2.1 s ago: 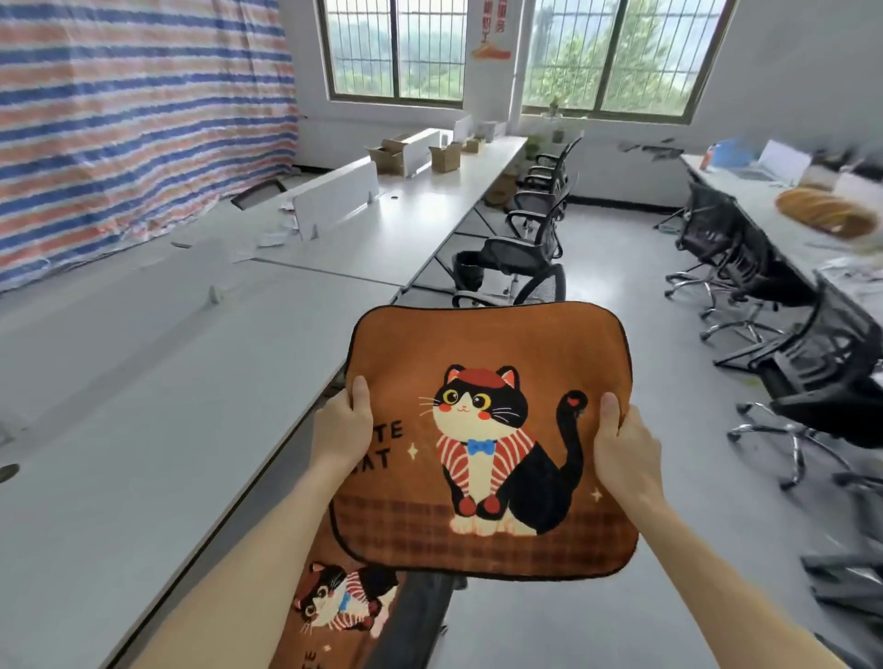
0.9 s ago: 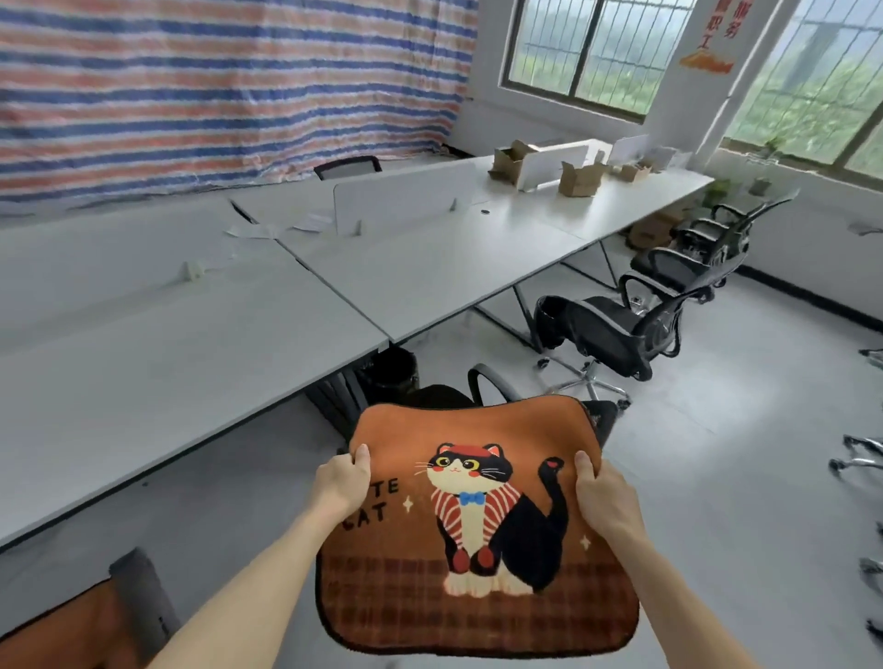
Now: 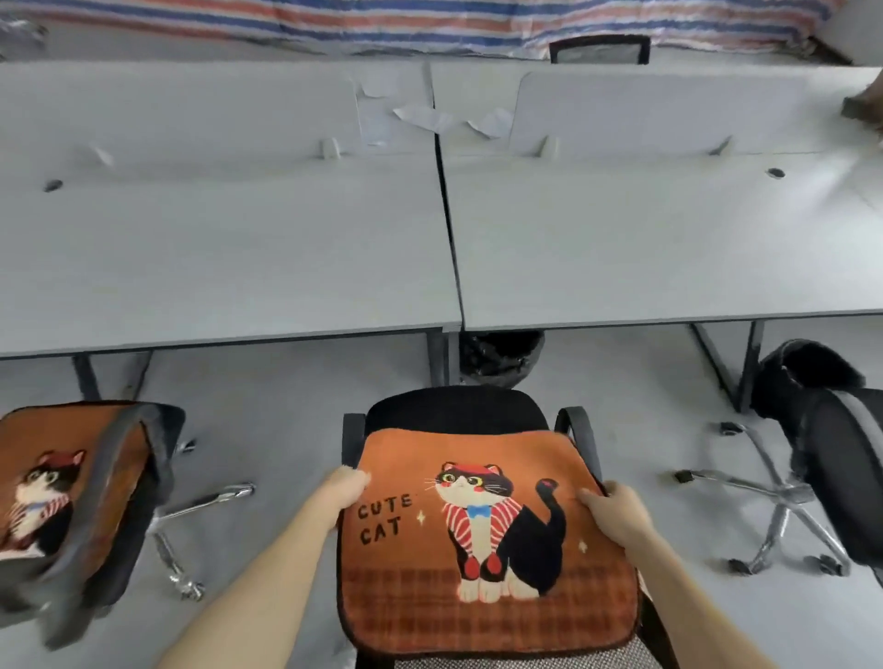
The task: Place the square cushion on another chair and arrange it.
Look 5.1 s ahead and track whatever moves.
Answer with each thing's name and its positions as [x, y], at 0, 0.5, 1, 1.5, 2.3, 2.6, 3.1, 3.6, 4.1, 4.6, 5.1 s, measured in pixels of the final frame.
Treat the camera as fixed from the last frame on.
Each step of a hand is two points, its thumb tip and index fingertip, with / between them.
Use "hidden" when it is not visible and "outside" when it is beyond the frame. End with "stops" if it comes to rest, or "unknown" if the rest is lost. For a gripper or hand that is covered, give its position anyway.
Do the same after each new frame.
orange square cat cushion: [487, 541] [480, 479] [469, 476] [466, 478] [464, 480] [467, 476] [466, 479] [465, 478] [466, 478] [466, 479] [464, 469]
left hand: [368, 484]/[363, 493] [383, 458]/[381, 460] [390, 473]/[380, 473] [418, 484]/[402, 458] [438, 485]/[426, 453] [455, 442]/[448, 411] [440, 429]/[431, 402] [456, 513]/[425, 490] [464, 518]/[424, 492] [402, 493]/[377, 487] [380, 471]/[379, 472]
right hand: [580, 495]/[586, 502] [567, 447]/[567, 440] [544, 461]/[542, 456] [534, 465]/[549, 454] [502, 470]/[515, 446] [476, 424]/[487, 403] [479, 412]/[489, 392] [499, 494]/[534, 490] [497, 509]/[537, 499] [539, 488]/[555, 480] [552, 486]/[557, 489]

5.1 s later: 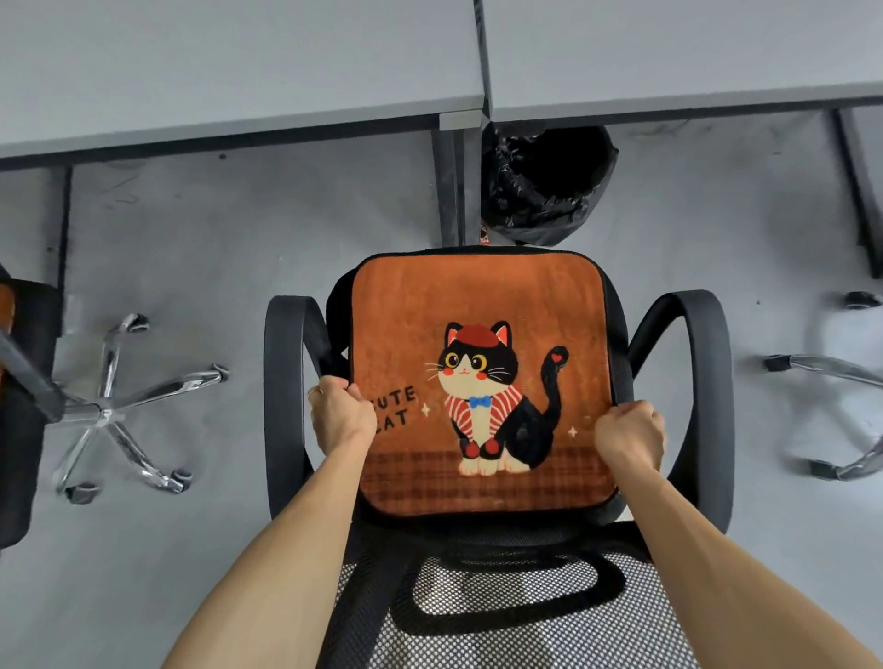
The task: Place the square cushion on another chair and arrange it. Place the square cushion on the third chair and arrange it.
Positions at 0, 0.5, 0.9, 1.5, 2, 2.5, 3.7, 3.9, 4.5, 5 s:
left hand: [347, 388]/[346, 389] [387, 400]/[365, 365] [441, 435]/[400, 379] [452, 490]/[433, 457] outside unknown
right hand: [621, 412]/[626, 413] [597, 409]/[617, 386] [549, 421]/[579, 375] [592, 470]/[586, 414] unknown

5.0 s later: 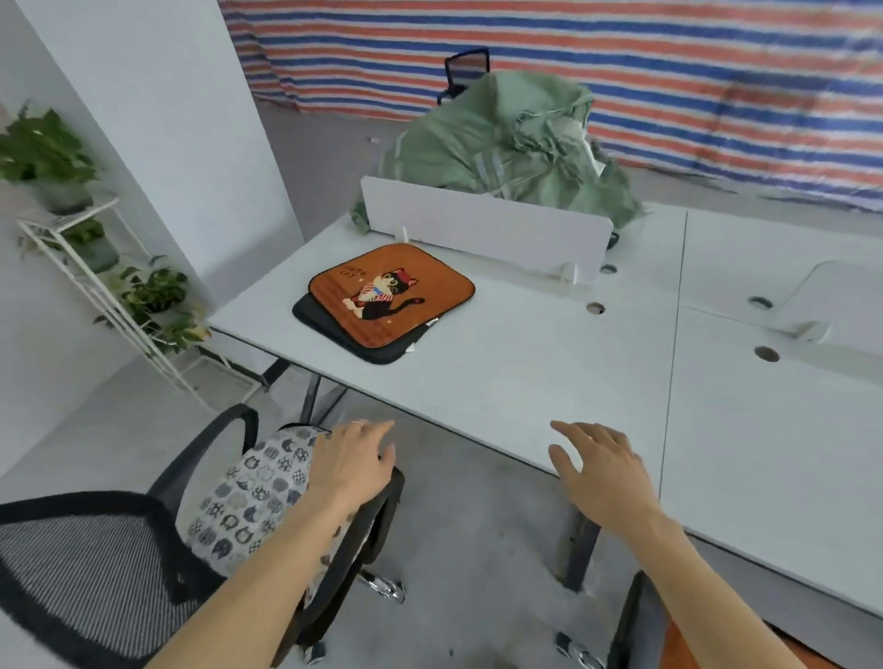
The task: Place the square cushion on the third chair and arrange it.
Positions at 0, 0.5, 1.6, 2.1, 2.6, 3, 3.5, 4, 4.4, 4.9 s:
orange square cat cushion: [390, 292] [390, 292] [388, 284] [437, 305] [482, 369] [489, 402] [503, 407] [587, 440] [816, 584] hidden
left hand: [390, 442]/[391, 418] [412, 364]/[410, 354] [391, 322]/[391, 316] [473, 310]/[475, 313] [491, 366]/[493, 369] [433, 354]/[421, 350] [459, 351]/[455, 365] [543, 376]/[542, 386] [758, 434]/[734, 451] outside
right hand: [558, 446]/[554, 421] [524, 368]/[523, 362] [516, 379]/[525, 363] [510, 343]/[519, 357] [554, 380]/[552, 381] [556, 404]/[568, 411] [570, 417]/[581, 420] [673, 471]/[684, 470] outside unknown

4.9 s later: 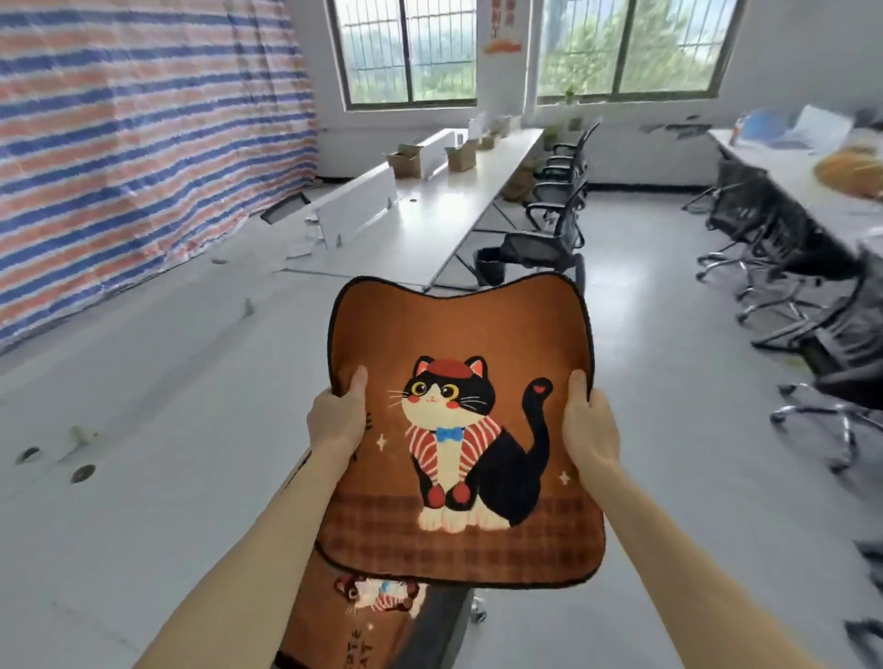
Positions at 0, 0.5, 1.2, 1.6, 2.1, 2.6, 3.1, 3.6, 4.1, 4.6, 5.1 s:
orange square cat cushion: [462, 435] [587, 321] [661, 221] [667, 196] [638, 201] [621, 165] [591, 154] [572, 170] [564, 194] [549, 211] [543, 237]
left hand: [356, 361]/[354, 384] [506, 264]/[511, 291] [590, 189]/[586, 210] [602, 174]/[602, 193] [586, 189]/[582, 199] [584, 159]/[577, 157] [559, 151]/[550, 149] [552, 180]/[553, 183] [548, 204]/[551, 202] [538, 218]/[536, 223] [547, 248]/[544, 254]
right hand: [583, 369]/[578, 385] [689, 267]/[693, 284] [755, 194]/[749, 209] [737, 172]/[737, 181] [684, 172]/[689, 176] [655, 153]/[662, 149] [612, 142]/[610, 145] [574, 150]/[572, 151] [563, 186]/[561, 189] [549, 202]/[545, 205] [554, 224]/[550, 227]

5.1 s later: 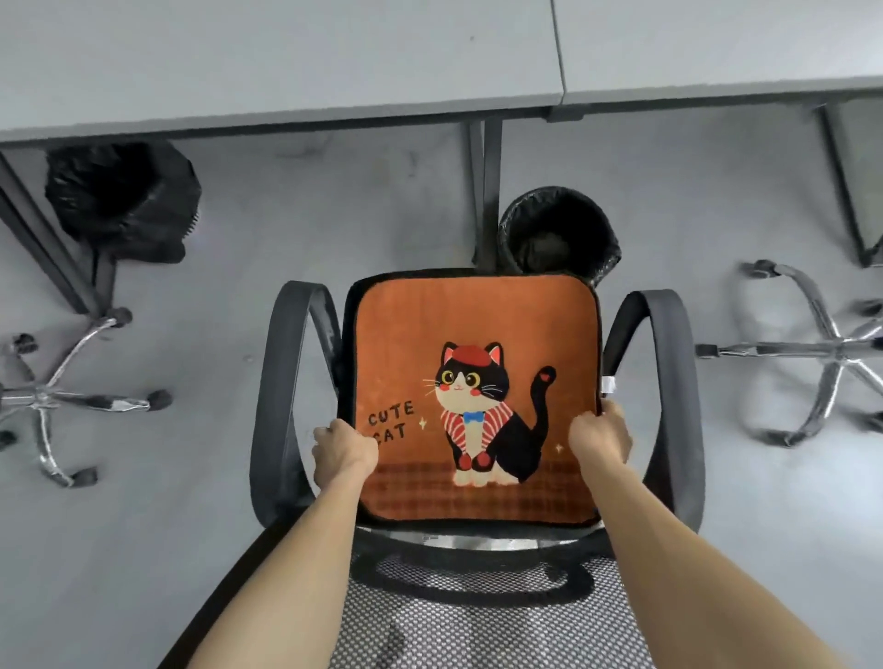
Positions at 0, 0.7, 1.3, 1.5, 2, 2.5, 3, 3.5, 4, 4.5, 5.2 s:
left hand: [356, 442]/[340, 432] [359, 449]/[332, 435] [435, 414]/[420, 367] [437, 415]/[421, 367] [451, 351]/[440, 311] [445, 339]/[420, 291] [441, 338]/[412, 297] [438, 423]/[372, 421] [441, 427]/[368, 420] [359, 434]/[341, 432] [344, 416]/[342, 417]
right hand: [599, 423]/[594, 404] [582, 412]/[601, 410] [505, 406]/[542, 370] [503, 408]/[539, 370] [521, 353]/[522, 343] [495, 314]/[536, 274] [509, 325]/[552, 293] [506, 434]/[573, 434] [507, 430]/[580, 426] [572, 438]/[601, 427] [595, 429]/[597, 433]

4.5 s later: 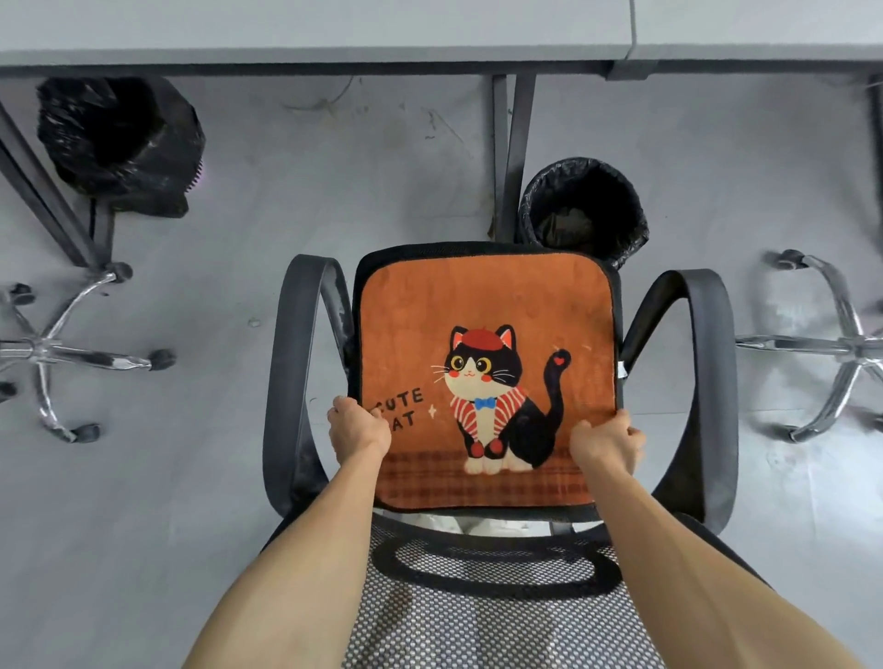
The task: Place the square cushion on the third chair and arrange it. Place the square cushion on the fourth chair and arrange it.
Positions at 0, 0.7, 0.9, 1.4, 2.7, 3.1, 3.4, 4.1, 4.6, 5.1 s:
orange square cat cushion: [486, 382] [484, 377] [485, 377] [483, 376] [450, 397] [450, 397] [450, 397] hidden hidden hidden
left hand: [370, 410]/[352, 406] [356, 391]/[354, 391] [356, 391]/[351, 391] [442, 406]/[415, 360] outside/[395, 563] unknown
right hand: [591, 427]/[621, 417] [616, 418]/[616, 422] [614, 418]/[616, 420] [585, 433]/[605, 389] outside/[621, 626] unknown

